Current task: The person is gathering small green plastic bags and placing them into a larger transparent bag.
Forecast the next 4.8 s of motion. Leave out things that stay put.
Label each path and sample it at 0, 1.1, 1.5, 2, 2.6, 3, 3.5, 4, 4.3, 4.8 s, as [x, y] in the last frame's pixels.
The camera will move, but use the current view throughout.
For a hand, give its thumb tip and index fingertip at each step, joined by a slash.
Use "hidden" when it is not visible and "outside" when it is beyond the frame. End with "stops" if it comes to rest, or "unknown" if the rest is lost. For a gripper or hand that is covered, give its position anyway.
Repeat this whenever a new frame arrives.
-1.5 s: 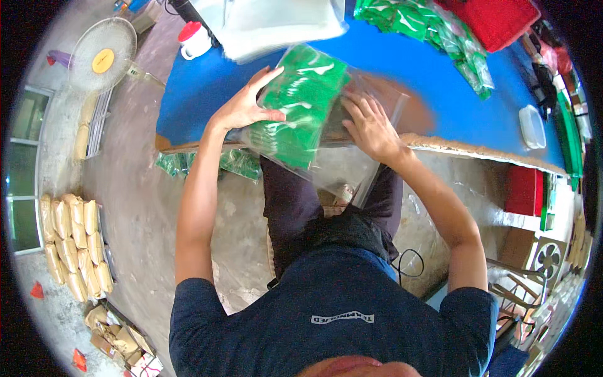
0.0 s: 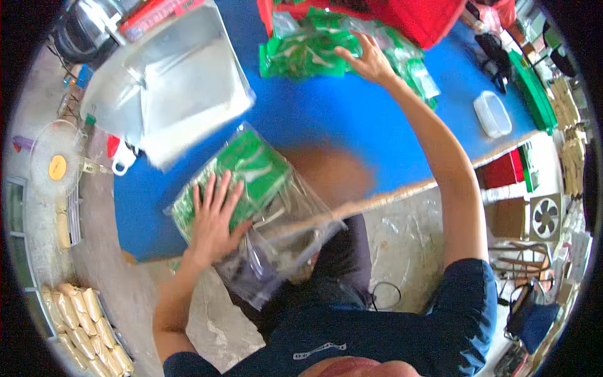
large transparent bag with green packets: [250, 203] [193, 218] [179, 226] stops
stack of small green bags: hidden hidden [308, 166] [288, 209] [282, 220] [268, 235] [298, 219] [305, 207] [279, 229] [282, 238]
heap of small green bags: [344, 52] [362, 92] [353, 115] stops
small green-topped clear bag: hidden hidden hidden hidden [319, 138] [305, 202] [306, 220] hidden hidden hidden
small green-topped clear bag: hidden hidden hidden [369, 142] [369, 142] [369, 142] [369, 142] [376, 143] [336, 181] hidden
small green-topped clear bag: hidden hidden hidden hidden hidden hidden hidden hidden [320, 121] [305, 174]
left hand: [248, 221]/[240, 182] [190, 234]/[180, 202] [211, 255]/[207, 244] [287, 240]/[298, 221] [295, 232]/[295, 223] [275, 259]/[274, 239] [306, 242]/[301, 232] [309, 234]/[304, 216] [289, 249]/[288, 229] [290, 261]/[284, 240]
right hand: [337, 51]/[352, 29] [339, 89]/[361, 60] [313, 142]/[327, 102] [313, 212]/[309, 211] [323, 219]/[306, 207] [326, 218]/[327, 200] [329, 182]/[331, 180] [350, 137]/[356, 113] [333, 210]/[345, 177] [316, 219]/[315, 180]

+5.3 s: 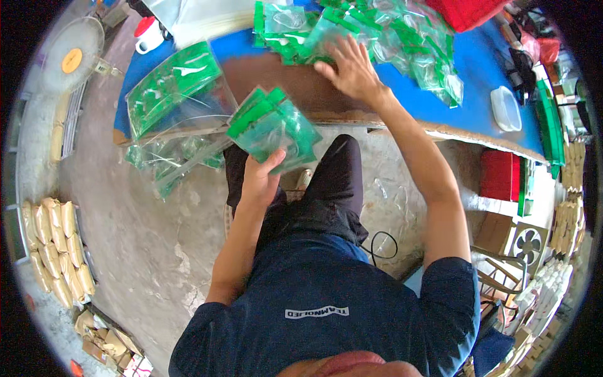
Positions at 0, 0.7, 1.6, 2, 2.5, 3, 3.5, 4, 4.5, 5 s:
stack of small green bags: [273, 127] [260, 144] [276, 128] [275, 124] [266, 126] [250, 143] [260, 140] [275, 127] [305, 166] [254, 125]
small green-topped clear bag: hidden hidden hidden hidden [341, 28] [297, 107] hidden hidden hidden hidden
small green-topped clear bag: hidden hidden hidden hidden hidden hidden hidden [346, 43] [336, 152] hidden
left hand: [280, 151]/[278, 132] [259, 169]/[269, 146] [277, 151]/[274, 132] [276, 149]/[275, 131] [268, 153]/[269, 132] [240, 164]/[246, 142] [258, 167]/[260, 141] [275, 148]/[280, 130] [288, 180]/[293, 159] [256, 148]/[261, 130]
right hand: [323, 61]/[336, 40] [326, 112]/[333, 107] [341, 53]/[352, 34] [330, 57]/[342, 37] [299, 112]/[303, 115] [306, 133]/[307, 100] [303, 95]/[330, 61] [332, 75]/[350, 49] [317, 136]/[317, 132] [285, 107]/[278, 92]

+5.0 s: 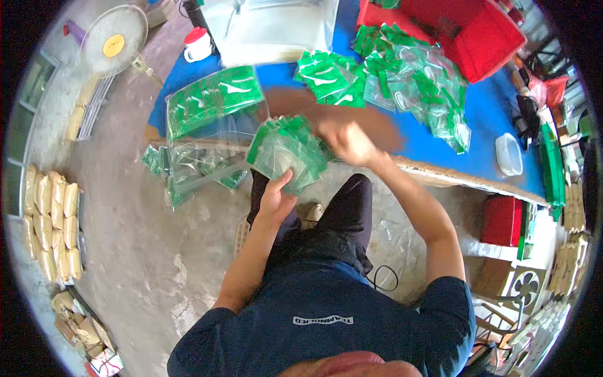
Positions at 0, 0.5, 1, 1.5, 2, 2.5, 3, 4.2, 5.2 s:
stack of small green bags: [287, 153] [281, 167] [284, 164] [296, 168] [297, 159] [292, 163] [287, 161] [262, 174] [295, 166]
small green-topped clear bag: hidden hidden hidden [342, 81] [335, 104] hidden hidden hidden hidden
left hand: [287, 172]/[293, 158] [277, 192]/[292, 168] [282, 185]/[291, 167] [295, 191]/[297, 170] [292, 175]/[297, 159] [291, 182]/[289, 163] [276, 192]/[282, 168] [244, 197]/[256, 180] [280, 195]/[287, 171]
right hand: [319, 141]/[315, 127] [343, 139]/[343, 137] [329, 134]/[330, 112] [339, 96]/[343, 83] [357, 98]/[351, 102] [333, 133]/[347, 103] [317, 149]/[318, 155] [303, 149]/[309, 104] [331, 132]/[332, 138]

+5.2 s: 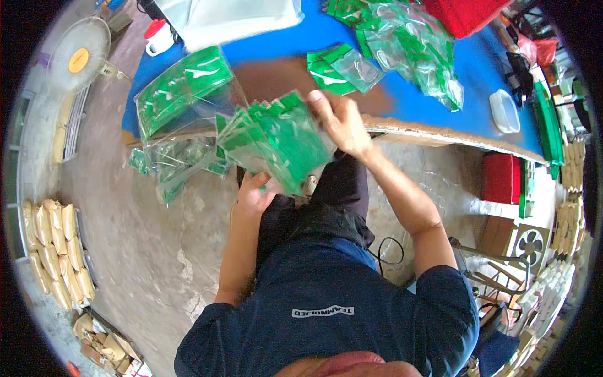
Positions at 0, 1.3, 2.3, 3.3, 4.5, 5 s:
stack of small green bags: [273, 143] [296, 81] [287, 66] [292, 83] [330, 139] [311, 159]
left hand: [262, 178]/[267, 149] [301, 113]/[270, 56] [298, 102]/[272, 51] [305, 109]/[287, 70] [282, 120]/[287, 106] [276, 134]/[270, 116]
right hand: [307, 101]/[310, 106] [296, 117]/[318, 58] [292, 102]/[309, 55] [303, 122]/[311, 73] [325, 131]/[326, 110] [300, 171]/[301, 138]

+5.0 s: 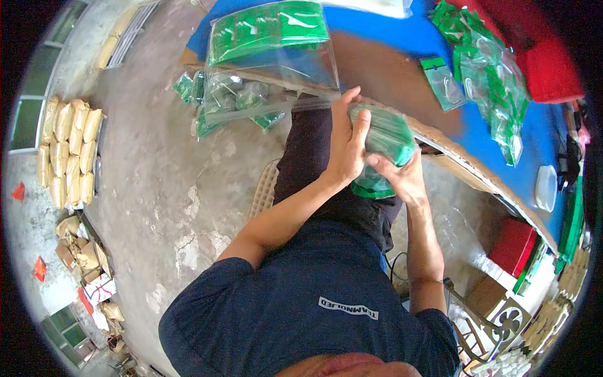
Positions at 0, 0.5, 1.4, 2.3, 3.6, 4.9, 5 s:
large transparent bag with green packets: [270, 55] [271, 50] [291, 33] [286, 40] [302, 55] [327, 67] [335, 67]
stack of small green bags: [382, 149] [369, 137] [362, 87] [351, 78] [303, 46] hidden hidden
left hand: [360, 111]/[356, 92] [265, 88]/[271, 72] [320, 50]/[321, 41] [323, 41]/[321, 37] [259, 19]/[266, 20] [295, 37]/[285, 30] [312, 18]/[315, 16]
right hand: [368, 156]/[379, 125] [394, 121]/[379, 115] [377, 66]/[362, 67] [353, 54]/[342, 59] [347, 19]/[322, 18] [371, 57]/[365, 72] [378, 41]/[376, 58]

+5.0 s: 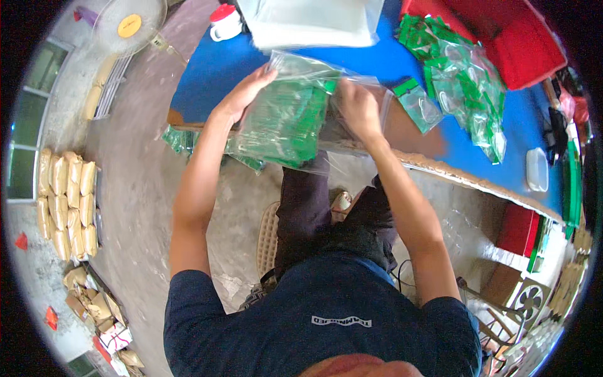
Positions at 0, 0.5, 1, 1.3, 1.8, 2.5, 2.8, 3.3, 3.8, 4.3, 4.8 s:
large transparent bag with green packets: [309, 115] [305, 115] [309, 123] [295, 117] [298, 125] [299, 129] [305, 124] [302, 124] [297, 124] [283, 115] [262, 109]
small green-topped clear bag: [418, 106] [418, 106] [418, 106] [418, 106] [418, 106] [418, 106] [418, 106] [418, 106] [418, 106] [418, 106] [375, 139]
left hand: [279, 70]/[283, 63] [257, 93]/[254, 79] [277, 89]/[268, 48] [303, 134]/[314, 96] [274, 130]/[267, 100] [283, 154]/[295, 140] [320, 150]/[324, 138] [283, 94]/[291, 68] [282, 86]/[286, 72] [294, 106]/[295, 74] [275, 108]/[274, 75]
right hand: [345, 80]/[346, 95] [326, 103]/[330, 103] [281, 161]/[267, 158] [296, 212]/[285, 209] [330, 198]/[328, 190] [319, 201]/[311, 184] [331, 151]/[340, 135] [319, 138]/[318, 130] [298, 144]/[299, 138] [381, 168]/[380, 161] [381, 173]/[380, 142]

